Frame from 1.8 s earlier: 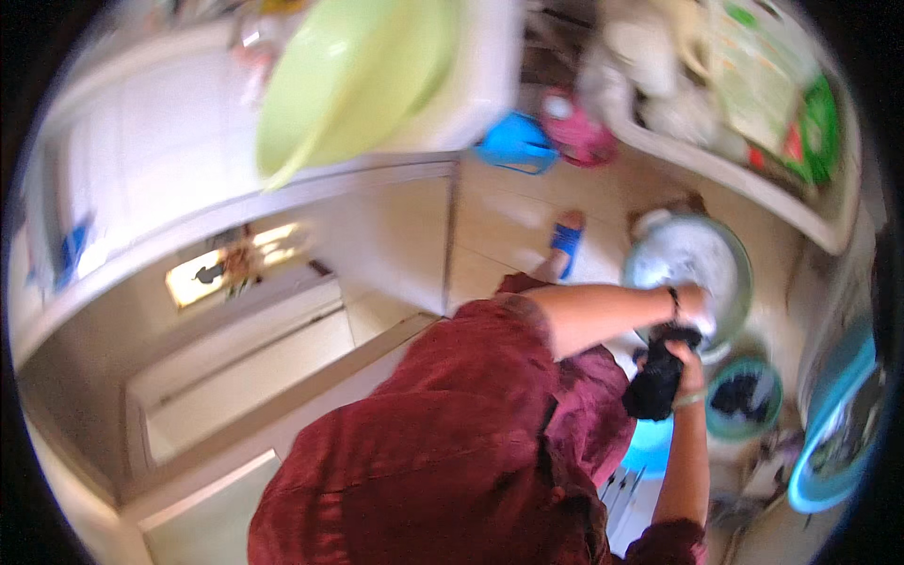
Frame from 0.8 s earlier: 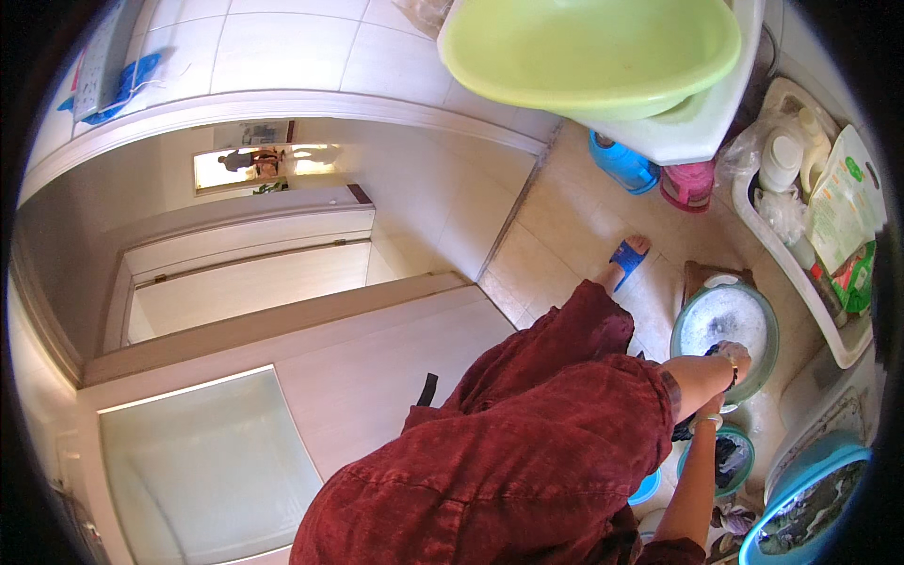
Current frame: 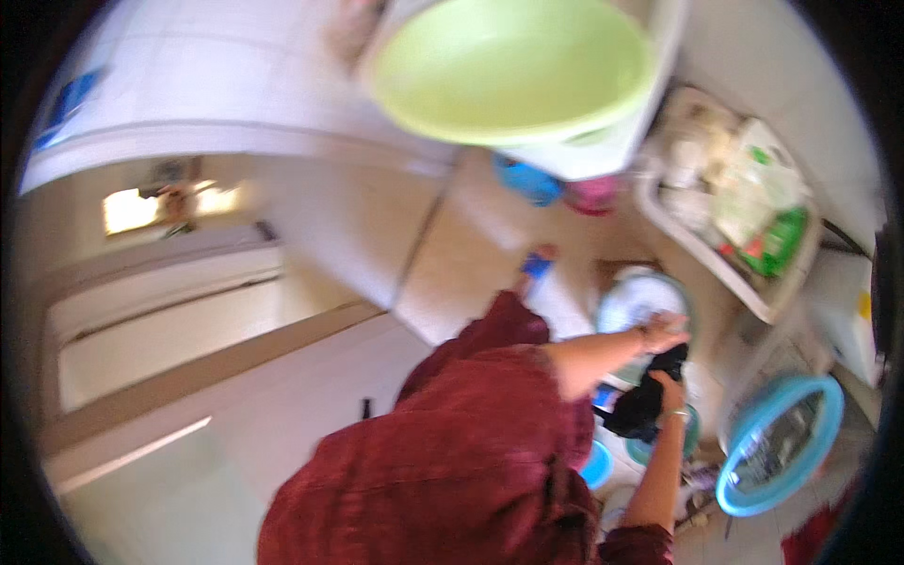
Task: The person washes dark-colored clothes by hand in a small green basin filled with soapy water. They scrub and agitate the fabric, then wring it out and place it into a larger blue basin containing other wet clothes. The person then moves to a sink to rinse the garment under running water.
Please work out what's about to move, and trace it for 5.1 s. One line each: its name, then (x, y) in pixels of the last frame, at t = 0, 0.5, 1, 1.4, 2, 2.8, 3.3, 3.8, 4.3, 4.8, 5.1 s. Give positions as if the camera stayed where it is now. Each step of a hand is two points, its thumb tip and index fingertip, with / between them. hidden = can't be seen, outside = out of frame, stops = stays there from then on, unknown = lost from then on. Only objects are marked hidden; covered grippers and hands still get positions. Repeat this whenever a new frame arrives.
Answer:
black garment: (644, 400) (758, 405) (530, 11) (519, 51) (560, 40) stops
gray-green basin with white handle: (644, 319) (644, 319) (644, 319) (644, 319) (644, 319) (641, 333) (697, 418) (747, 456) (766, 454) (785, 485) (773, 495)
left hand: (693, 346)/(690, 326) (636, 325)/(631, 338) (597, 287)/(603, 295) (578, 283)/(583, 292) (594, 300)/(592, 294) (598, 287)/(602, 276) (675, 333)/(678, 322) (777, 400)/(768, 384) (827, 425)/(825, 416) (818, 514)/(818, 509) (798, 520)/(799, 516)
right hand: (662, 378)/(669, 375) (841, 432)/(837, 361) unknown

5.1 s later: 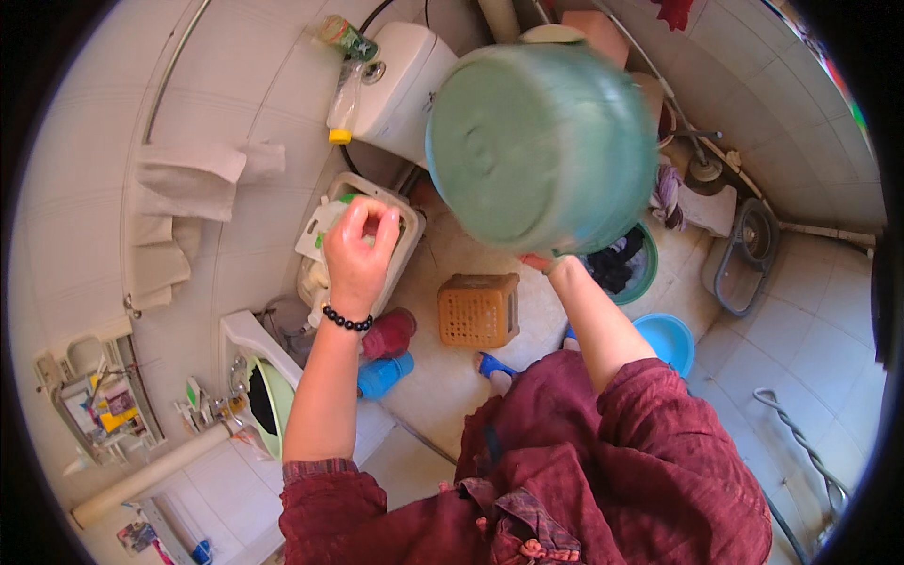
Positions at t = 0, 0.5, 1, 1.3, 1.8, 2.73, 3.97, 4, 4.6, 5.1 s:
gray-green basin with white handle: (541, 148) (580, 151) (416, 268) (455, 336) (445, 325) (423, 301) stops
olive green garment: (539, 139) (539, 139) (539, 139) (539, 139) (539, 139) (539, 139) (525, 113) (526, 113) (543, 148) (539, 157)
left hand: (394, 213)/(387, 220) (374, 341)/(374, 347) (375, 409)/(372, 413) (394, 436)/(393, 440) (415, 437)/(414, 442) (497, 176)/(502, 130) (499, 121)/(484, 119) (502, 114)/(485, 105) (525, 180)/(539, 163) (535, 168)/(528, 167)
right hand: (535, 209)/(522, 208) (547, 194)/(518, 197) (520, 279)/(518, 268) (521, 330)/(526, 318) (503, 322)/(507, 306) (582, 151)/(619, 151) (539, 152)/(544, 134) (537, 160)/(540, 140) (561, 172)/(593, 175) (563, 175)/(562, 157)

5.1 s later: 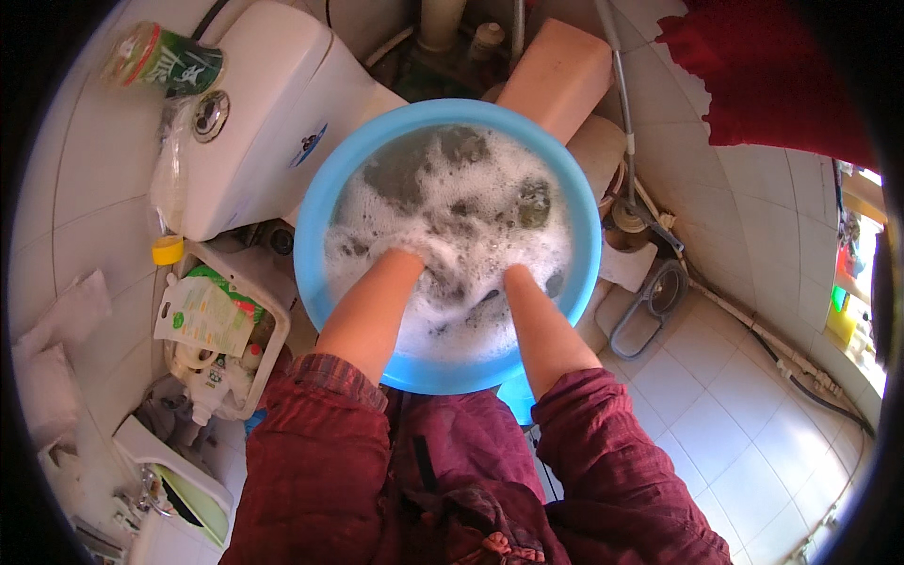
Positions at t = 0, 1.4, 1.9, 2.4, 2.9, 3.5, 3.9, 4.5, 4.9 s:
olive green garment: (452, 226) (448, 255) (450, 280) (446, 228) (459, 253) (451, 273) (454, 278) (427, 238) (478, 284)
left hand: (444, 246)/(434, 235) (464, 276)/(463, 230) (447, 229)/(431, 209) (413, 186)/(399, 175) (455, 270)/(436, 226) (475, 259)/(476, 223) (452, 207)/(441, 195) (376, 193)/(356, 175) (474, 302)/(461, 267)
right hand: (479, 251)/(480, 223) (488, 239)/(495, 247) (482, 244)/(501, 232) (472, 165)/(491, 154) (484, 282)/(498, 260) (478, 220)/(492, 208) (489, 228)/(491, 202) (441, 255)/(436, 232) (523, 297)/(535, 268)

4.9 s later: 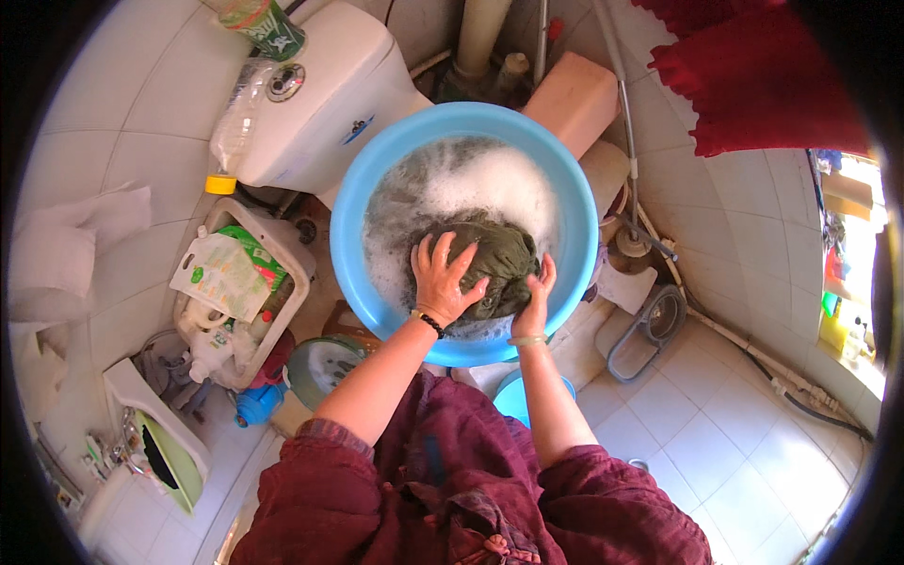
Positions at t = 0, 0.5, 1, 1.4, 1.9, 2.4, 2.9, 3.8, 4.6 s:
olive green garment: (487, 264) (475, 275) (472, 279) (468, 230) (453, 242) (475, 236) (484, 228) (479, 215) (482, 223)
left hand: (483, 278)/(474, 243) (479, 238)/(465, 217) (473, 188)/(458, 181) (446, 165)/(439, 164) (367, 196)/(363, 213) (446, 285)/(430, 283) (470, 284)/(476, 237) (471, 271)/(458, 230) (462, 266)/(460, 224)
right hand: (526, 280)/(538, 258) (496, 238)/(504, 237) (494, 215)/(505, 212) (490, 177)/(508, 192) (570, 224)/(570, 237) (546, 270)/(561, 289) (469, 244)/(487, 210) (475, 196)/(486, 160) (475, 211)/(474, 171)

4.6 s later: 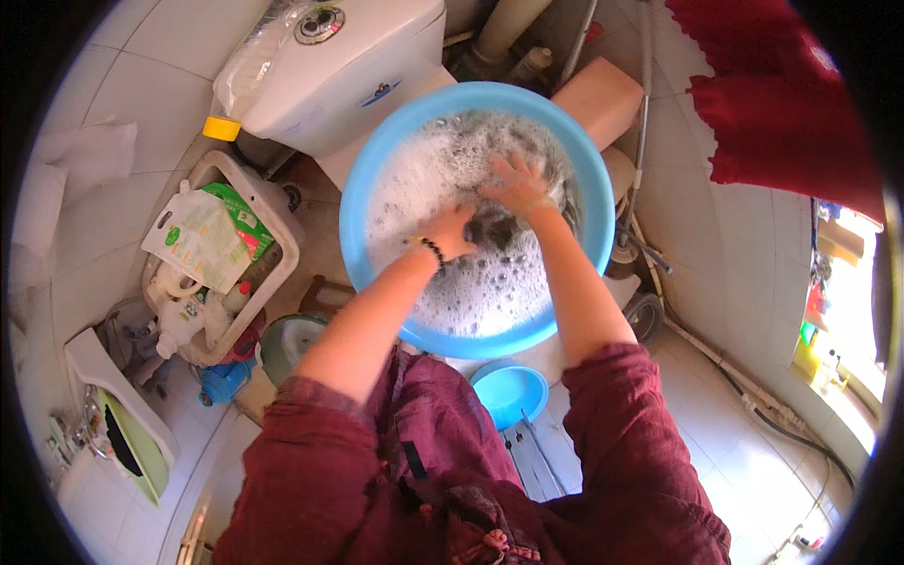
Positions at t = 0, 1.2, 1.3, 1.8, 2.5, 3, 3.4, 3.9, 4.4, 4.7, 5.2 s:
black garment: (120, 442) (120, 442) (120, 442) (120, 442) (120, 442) (120, 442) (120, 442) (128, 433) (116, 492) (111, 487) (108, 500)
olive green garment: (497, 212) (496, 243) stops
light lime-green basin: (133, 446) (133, 446) (133, 446) (133, 446) (133, 446) (133, 446) (136, 473) (137, 442) stops
left hand: (472, 253)/(474, 210) (495, 254)/(506, 233) (502, 233)/(510, 214) (451, 272)/(460, 244) (329, 432)/(324, 417) (234, 503)/(225, 493) (171, 523)/(163, 515) (138, 434)/(121, 424) (93, 478)/(100, 473) (90, 474)/(91, 458) (87, 486)/(91, 480)
right hand: (492, 199)/(497, 158) (526, 249)/(532, 225) (521, 250)/(527, 223) (591, 312)/(600, 282) (568, 366)/(570, 346) (382, 432)/(371, 410) (191, 484)/(182, 470) (123, 451)/(120, 433) (112, 479)/(92, 446) (95, 472)/(96, 456) (101, 488)/(99, 472)

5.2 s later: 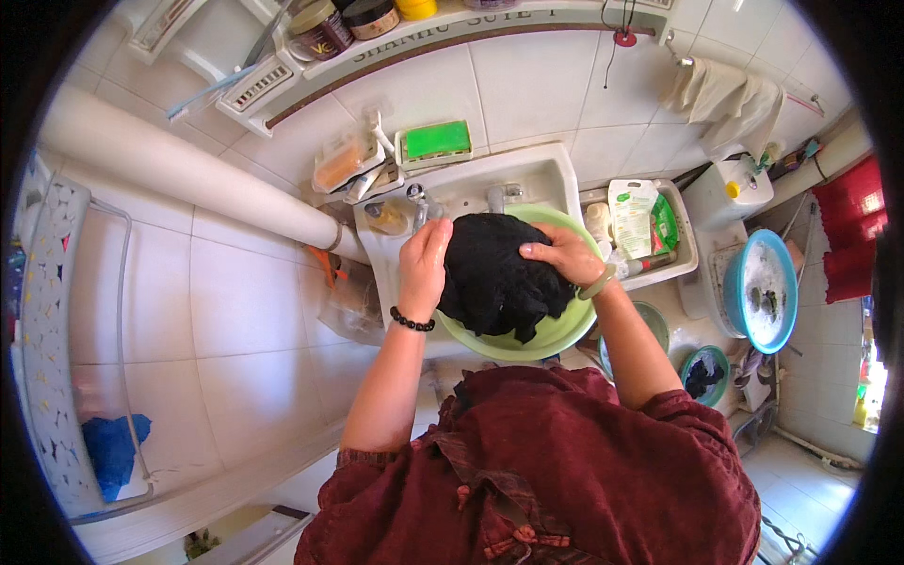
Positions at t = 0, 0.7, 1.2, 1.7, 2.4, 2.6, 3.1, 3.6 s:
black garment: (501, 274) (496, 239) (559, 239) (475, 238) (540, 255) (505, 261) (491, 264) (527, 266)
left hand: (442, 224)/(450, 232) (288, 192)/(338, 174) (533, 251)/(482, 188) (381, 222)/(418, 176) (517, 244)/(482, 198) (425, 225)/(448, 196) (348, 233)/(372, 204) (474, 269)/(462, 230)
right hand: (522, 250)/(512, 240) (547, 196)/(527, 194) (555, 179)/(526, 180) (533, 254)/(512, 228) (531, 187)/(489, 164) (542, 217)/(510, 184) (568, 211)/(558, 219) (587, 187)/(572, 187)

